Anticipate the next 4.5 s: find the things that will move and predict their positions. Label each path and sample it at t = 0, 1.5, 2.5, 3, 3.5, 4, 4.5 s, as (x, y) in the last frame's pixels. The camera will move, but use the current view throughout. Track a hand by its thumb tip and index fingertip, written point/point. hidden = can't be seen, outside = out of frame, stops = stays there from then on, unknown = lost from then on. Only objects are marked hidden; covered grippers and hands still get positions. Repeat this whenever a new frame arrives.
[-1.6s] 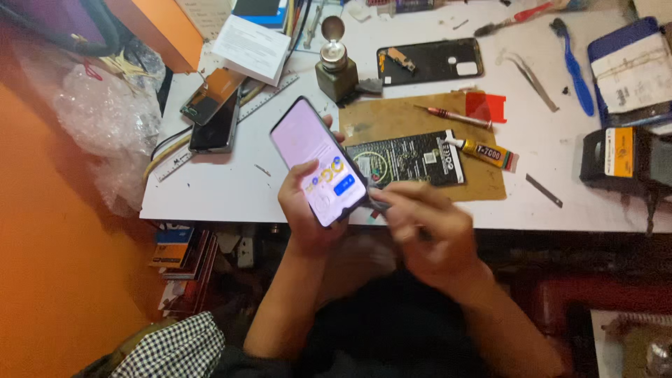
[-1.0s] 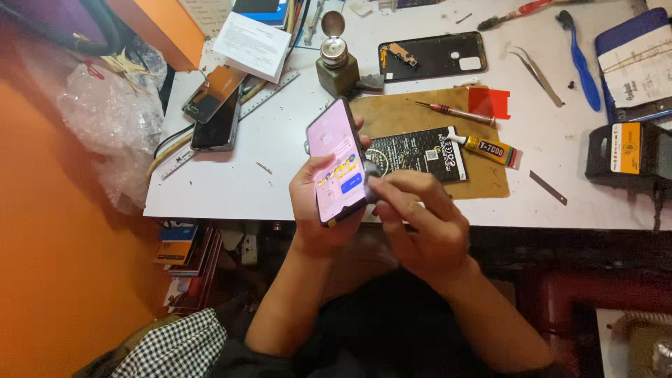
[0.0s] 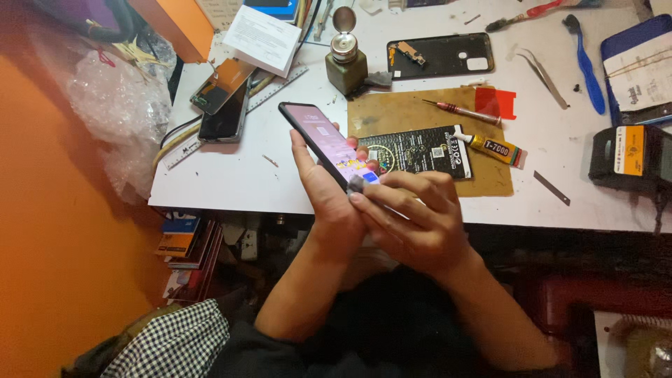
smartphone with lit screen: (328, 147) (343, 161) (356, 159) (374, 161) (354, 153) (382, 172) (390, 215)
small gray cleaning cloth: (356, 184) (349, 164) (355, 159) (353, 131) (344, 161) (343, 158) (415, 145)
clear screen film with yellow lettering: (331, 147) hidden hidden hidden hidden hidden (390, 217)
left hand: (301, 142)/(350, 138) (331, 147)/(381, 144) (337, 155)/(365, 151) (350, 163)/(391, 155) (386, 175)/(371, 146) (363, 171)/(411, 159) (380, 194)/(429, 216)
right hand: (364, 215)/(355, 206) (360, 201)/(345, 182) (362, 199)/(352, 179) (359, 175)/(351, 147) (346, 204)/(341, 186) (352, 184)/(341, 156) (422, 129)/(424, 123)

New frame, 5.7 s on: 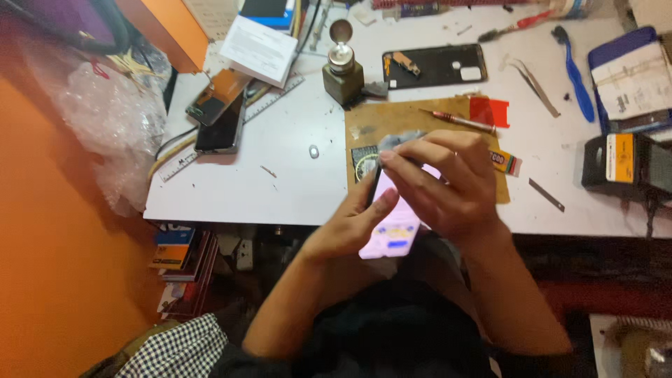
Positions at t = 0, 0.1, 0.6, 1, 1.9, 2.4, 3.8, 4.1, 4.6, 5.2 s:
smartphone with lit screen: (397, 210) (396, 206) (385, 209) (385, 191) (362, 183) (328, 167) (335, 159) (339, 166) (364, 170) (315, 162)
small gray cleaning cloth: (397, 143) (392, 132) (373, 129) (357, 131) (326, 142) (314, 158) (346, 172) (349, 170) (338, 143) (363, 201)
clear screen film with yellow lettering: (397, 213) (396, 208) hidden hidden hidden hidden hidden hidden hidden (317, 161)
left hand: (394, 195)/(413, 181) (398, 185)/(407, 173) (365, 161)/(385, 131) (351, 164)/(357, 137) (310, 156)/(325, 126) (290, 142)/(298, 112) (286, 145)/(297, 121) (299, 146)/(309, 124) (328, 142)/(350, 114) (261, 136)/(296, 136)
right hand: (389, 168)/(385, 161) (386, 152)/(384, 147) (374, 156)/(368, 135) (362, 164)/(352, 138) (333, 174)/(324, 155) (319, 192)/(312, 178) (354, 210)/(344, 193) (360, 203)/(348, 188) (346, 180)/(335, 162) (375, 211)/(368, 201)

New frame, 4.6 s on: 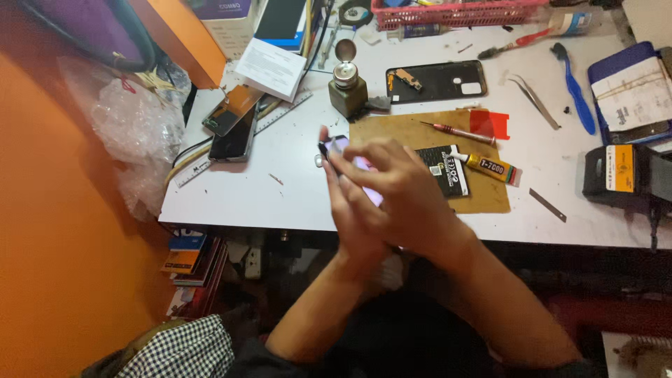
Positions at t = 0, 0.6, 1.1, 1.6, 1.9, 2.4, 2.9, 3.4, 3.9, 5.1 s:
smartphone with lit screen: (362, 176) (319, 171) (332, 175) (341, 183) (338, 186) (343, 183) (344, 178) (340, 176) (330, 176) (325, 182)
small gray cleaning cloth: (335, 150) (359, 205) (340, 195) (353, 197) (366, 200) (373, 194) (372, 208) (377, 187) (384, 200) (377, 200)
clear screen film with yellow lettering: hidden (321, 170) (333, 175) (341, 183) (338, 186) (343, 183) (344, 179) (339, 178) (327, 177) (325, 184)
left hand: (328, 151)/(349, 124) (268, 146)/(302, 147) (301, 147)/(331, 149) (311, 156)/(332, 155) (307, 159)/(328, 157) (320, 158)/(344, 148) (324, 152)/(351, 133) (325, 154)/(348, 153) (306, 152)/(333, 145) (317, 167)/(317, 162)
right hand: (343, 185)/(333, 168) (371, 215)/(365, 205) (348, 216)/(341, 209) (361, 216)/(354, 217) (376, 215)/(366, 214) (381, 200)/(377, 201) (384, 222)/(379, 209) (383, 202)/(379, 187) (406, 204)/(404, 197) (386, 222)/(376, 205)

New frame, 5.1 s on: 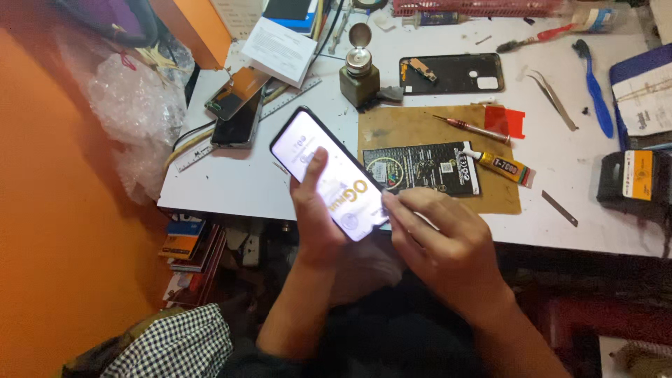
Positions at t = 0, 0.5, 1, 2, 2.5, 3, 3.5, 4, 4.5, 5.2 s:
smartphone with lit screen: (332, 174) (343, 170) (358, 171) (357, 172) (352, 173) (373, 198) (375, 202) (376, 194) (372, 178) (402, 228)
small gray cleaning cloth: (387, 197) (403, 207) (413, 214) (402, 217) (396, 204) (401, 216) (399, 221) (396, 219) (405, 189) (423, 198)
clear screen film with yellow lettering: (332, 176) (341, 172) (354, 173) (352, 174) (351, 175) (369, 200) (371, 204) (372, 196) (371, 180) (402, 230)
left hand: (325, 158)/(324, 153) (331, 145)/(349, 143) (341, 142)/(362, 151) (349, 144)/(364, 156) (353, 158)/(358, 158) (370, 180)/(387, 199) (371, 184)/(385, 187) (374, 173)/(389, 172) (376, 168)/(375, 159) (420, 219)/(428, 202)
right hand: (396, 221)/(387, 202) (420, 214)/(413, 205) (427, 221)/(431, 217) (411, 233)/(411, 229) (399, 223)/(395, 207) (408, 234)/(399, 223) (401, 237)/(398, 229) (397, 234)/(394, 227) (412, 212)/(406, 191) (433, 202)/(430, 192)

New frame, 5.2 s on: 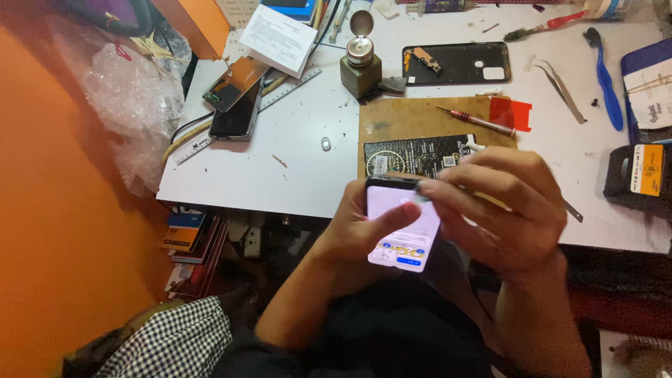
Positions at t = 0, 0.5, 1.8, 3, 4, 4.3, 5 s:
smartphone with lit screen: (400, 224) (405, 242) (390, 192) (396, 194) (365, 151) (359, 162) (356, 164)
small gray cleaning cloth: (421, 194) (383, 204) hidden (409, 151) (410, 120) stops
clear screen film with yellow lettering: (400, 226) (405, 246) (386, 194) (395, 195) (365, 151) (359, 162) (356, 164)
left hand: (418, 215)/(427, 197) (418, 231)/(407, 225) (397, 186)/(404, 164) (420, 198)/(410, 163) (328, 123)/(371, 113) (315, 136)/(344, 126) (319, 138)/(344, 128)
right hand: (432, 198)/(428, 188) (397, 213)/(386, 202) (443, 198)/(423, 164) (416, 171)/(408, 150) (430, 103)/(414, 104) (356, 86)/outside (346, 90)/(358, 50)

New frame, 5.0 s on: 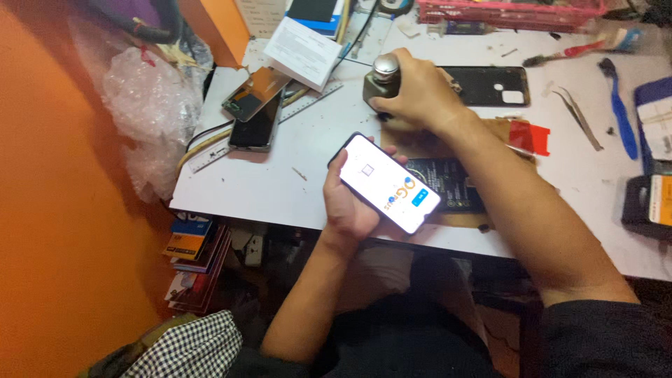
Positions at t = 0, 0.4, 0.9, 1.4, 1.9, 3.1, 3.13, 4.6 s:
smartphone with lit screen: (384, 183) (385, 183) (385, 183) (390, 186) (392, 179) (393, 164) (392, 164) (404, 150)
olive dispenser bottle with metal flip lid: (382, 84) (290, 31) (243, 28) (251, 39) stops
clear screen film with yellow lettering: (384, 183) (381, 182) (381, 179) (386, 182) (394, 180) (405, 175) (403, 175) (508, 102)
left hand: (348, 155)/(374, 146) (353, 157)/(377, 151) (354, 157)/(380, 147) (352, 158)/(383, 151) (353, 150)/(383, 141) (353, 130)/(411, 131) (356, 132)/(409, 130) (372, 136)/(419, 118)
right hand: (375, 107)/(388, 69) (294, 57)/(292, 14) (243, 48)/(243, 8) (226, 20)/outside (431, 210)/(419, 180) (413, 229)/(412, 226) (413, 225)/(413, 221) (520, 180)/(481, 163)

